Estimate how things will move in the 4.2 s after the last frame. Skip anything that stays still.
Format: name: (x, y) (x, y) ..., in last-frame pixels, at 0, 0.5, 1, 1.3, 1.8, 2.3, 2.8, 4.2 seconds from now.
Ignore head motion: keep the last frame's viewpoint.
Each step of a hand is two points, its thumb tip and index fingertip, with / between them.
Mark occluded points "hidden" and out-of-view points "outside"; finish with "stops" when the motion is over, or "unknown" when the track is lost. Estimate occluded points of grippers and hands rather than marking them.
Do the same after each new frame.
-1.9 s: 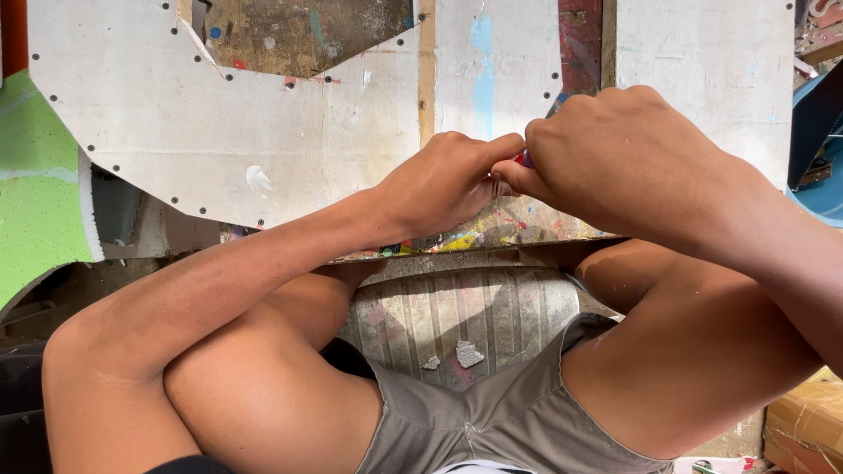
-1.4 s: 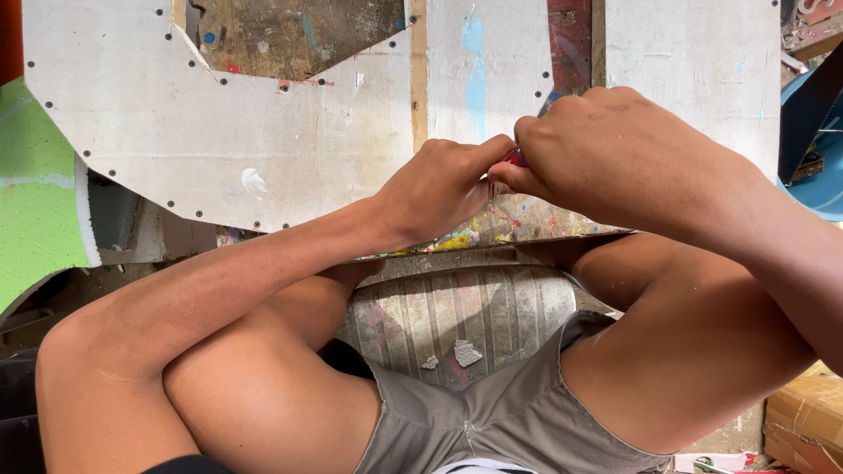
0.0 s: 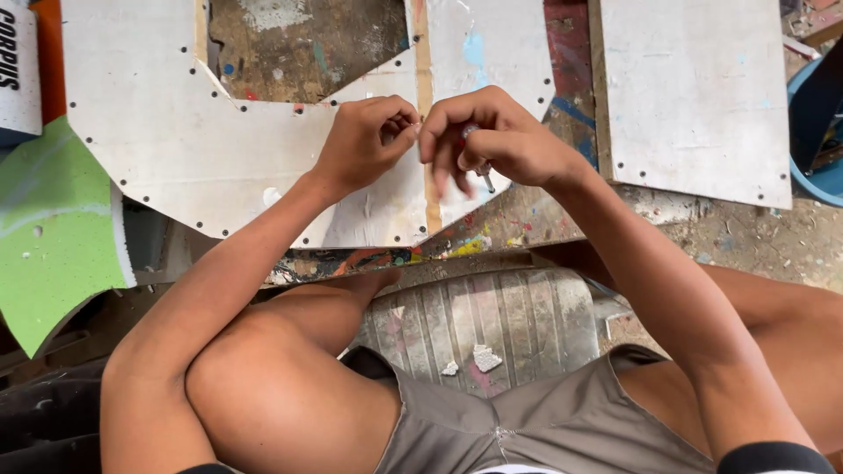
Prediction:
red-handled screwdriver: (478, 155) (509, 173) (501, 175) (532, 172) (525, 165) (491, 154) hidden hidden
left hand: (416, 130)/(414, 132) (413, 124)/(409, 133) (412, 127)/(408, 137) (411, 126)/(409, 134) (413, 129)/(410, 134) (409, 119)/(395, 91) (404, 111)/(381, 79) (402, 112)/(378, 77)
right hand: (469, 163)/(426, 165) (475, 167)/(461, 215) (553, 108)/(521, 160) (512, 148)/(517, 165) (557, 145)/(526, 193) (493, 177)/(505, 211) (485, 129)/(512, 177) (506, 129)/(501, 180)

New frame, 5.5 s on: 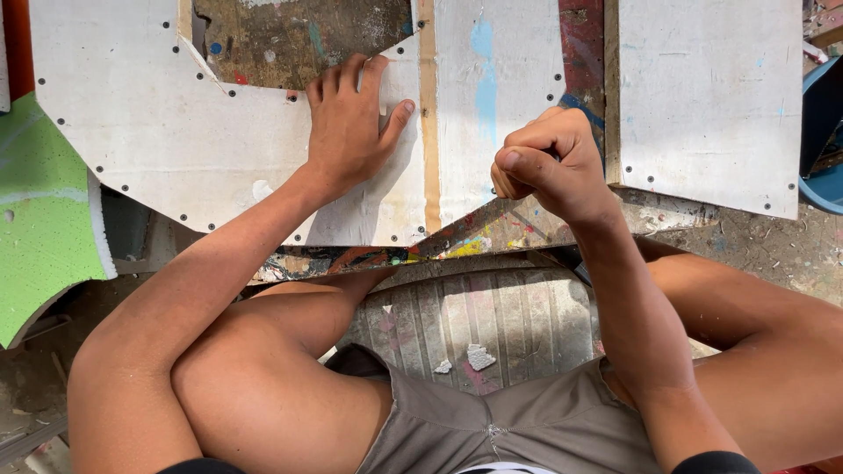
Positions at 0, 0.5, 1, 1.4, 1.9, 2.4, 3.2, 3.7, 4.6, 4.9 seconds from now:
red-handled screwdriver: hidden (505, 157) (512, 142) (526, 158) (544, 178) (547, 174) hidden hidden (540, 167) hidden
left hand: (406, 103)/(383, 64) (408, 103)/(383, 66) (481, 123)/(505, 117) (522, 174)/(526, 182) (533, 147)/(511, 154) (524, 135)/(518, 153) (530, 158)/(520, 165) (551, 143)/(493, 142) (539, 179)/(525, 160) (677, 177)/(599, 220)
right hand: (500, 154)/(539, 181) (492, 193)/(514, 196) (490, 173)/(536, 166) (515, 189)/(559, 183) (522, 207)/(571, 191) (517, 202)/(570, 187) (512, 198)/(542, 205) (524, 193)/(539, 213) (513, 189)/(545, 191) (534, 172)/(546, 169)

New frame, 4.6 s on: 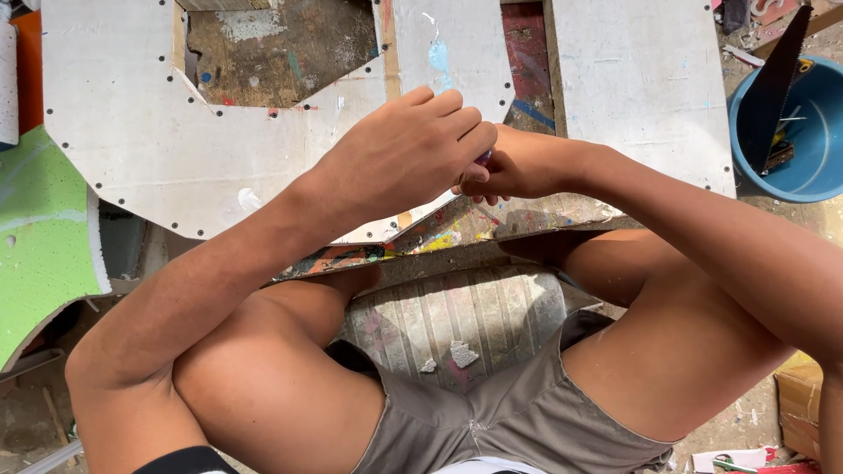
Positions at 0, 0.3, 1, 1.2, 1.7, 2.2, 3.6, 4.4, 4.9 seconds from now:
red-handled screwdriver: (483, 157) hidden hidden hidden (455, 127) (486, 147) (465, 177) (472, 141) (477, 136)
left hand: (481, 165)/(466, 148) (565, 138)/(519, 185) (544, 164)/(491, 166) (533, 136)/(479, 151) (454, 129)/(473, 177) (537, 154)/(496, 178) (507, 177)/(487, 191) (496, 141)/(486, 136) (488, 157)/(492, 139)
right hand: (466, 180)/(493, 180) (484, 165)/(495, 163) (511, 116)/(497, 108) (538, 108)/(524, 88) (529, 85)/(524, 68) (511, 80)/(526, 80) (483, 129)/(545, 143) (474, 160)/(493, 148) (467, 144)/(528, 148)

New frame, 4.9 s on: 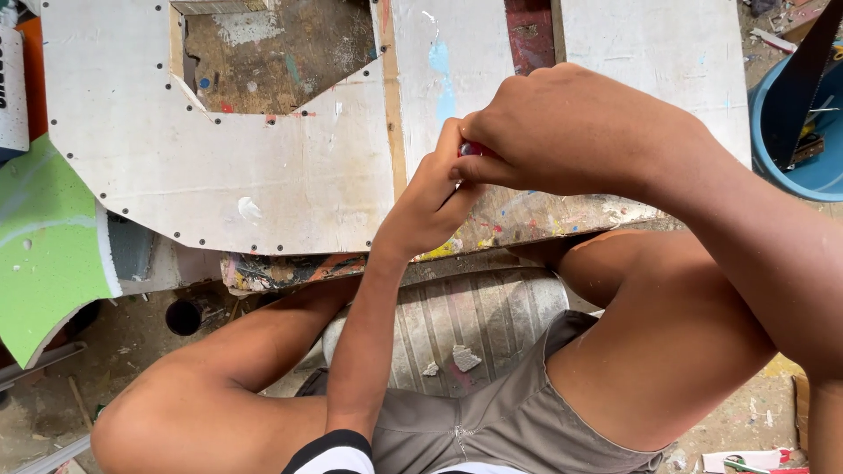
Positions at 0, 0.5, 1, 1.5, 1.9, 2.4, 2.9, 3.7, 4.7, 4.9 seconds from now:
red-handled screwdriver: (470, 150) (469, 169) (463, 175) (467, 168) (463, 174) (468, 164) (472, 154) (468, 181) hidden hidden
left hand: (483, 171)/(487, 152) (476, 191)/(492, 183) (467, 183)/(467, 156) (468, 188)/(475, 156) (474, 181)/(468, 159) (476, 194)/(478, 152) (473, 174)/(458, 169) (470, 187)/(470, 172) (465, 188)/(479, 175) (470, 193)/(478, 180)
right hand: (458, 161)/(523, 163) (458, 172)/(513, 170) (473, 169)/(507, 169) (468, 176)/(509, 164) (507, 160)/(498, 170) (505, 183)/(461, 197) (456, 169)/(499, 140) (485, 187)/(455, 177) (498, 179)/(462, 184) (486, 188)/(465, 192)

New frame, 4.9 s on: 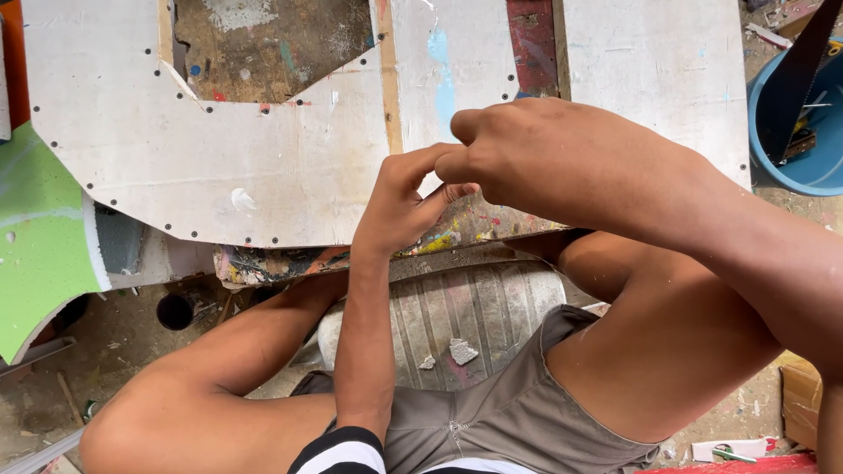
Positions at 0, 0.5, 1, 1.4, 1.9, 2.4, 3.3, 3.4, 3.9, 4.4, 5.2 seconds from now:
red-handled screwdriver: hidden (461, 180) (461, 168) (461, 158) (462, 159) (463, 159) (465, 178) (465, 180) (464, 181) (462, 182) hidden
left hand: (468, 184)/(476, 170) (463, 160)/(455, 165) (467, 172)/(479, 139) (463, 165)/(452, 162) (474, 184)/(481, 139) (471, 171)/(453, 173) (468, 178)/(460, 164) (480, 167)/(463, 167) (474, 187)/(481, 161) (476, 174)/(447, 181) (464, 177)/(460, 169)
right hand: (485, 178)/(463, 182) (503, 142)/(502, 151) (510, 159)/(469, 179) (459, 164)/(494, 147) (490, 174)/(471, 187) (447, 162)/(495, 146) (461, 146)/(471, 133) (437, 144)/(502, 132) (501, 186)/(462, 187) (448, 159)/(501, 151) (486, 169)/(449, 168)

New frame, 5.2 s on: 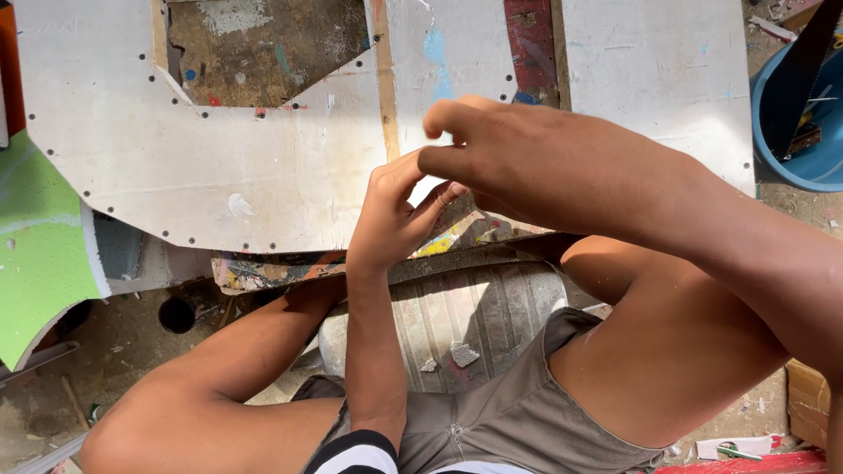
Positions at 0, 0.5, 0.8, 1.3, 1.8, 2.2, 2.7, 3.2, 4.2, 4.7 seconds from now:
red-handled screwdriver: hidden hidden (455, 156) (454, 153) (453, 150) (452, 152) (452, 156) (392, 190) (359, 205) (359, 227)
left hand: (461, 181)/(457, 173) (472, 174)/(458, 145) (455, 183)/(466, 176) (469, 173)/(444, 168) (456, 180)/(458, 172) (457, 178)/(458, 167) (460, 176)/(450, 168) (403, 206)/(394, 185) (385, 226)/(376, 204) (376, 232)/(370, 216)
right hand: (482, 174)/(445, 173) (486, 162)/(470, 166) (496, 170)/(468, 189) (469, 158)/(481, 162) (494, 175)/(459, 180) (438, 165)/(486, 148) (447, 153)/(490, 150) (412, 190)/(419, 165) (390, 225)/(365, 229) (363, 234)/(374, 210)

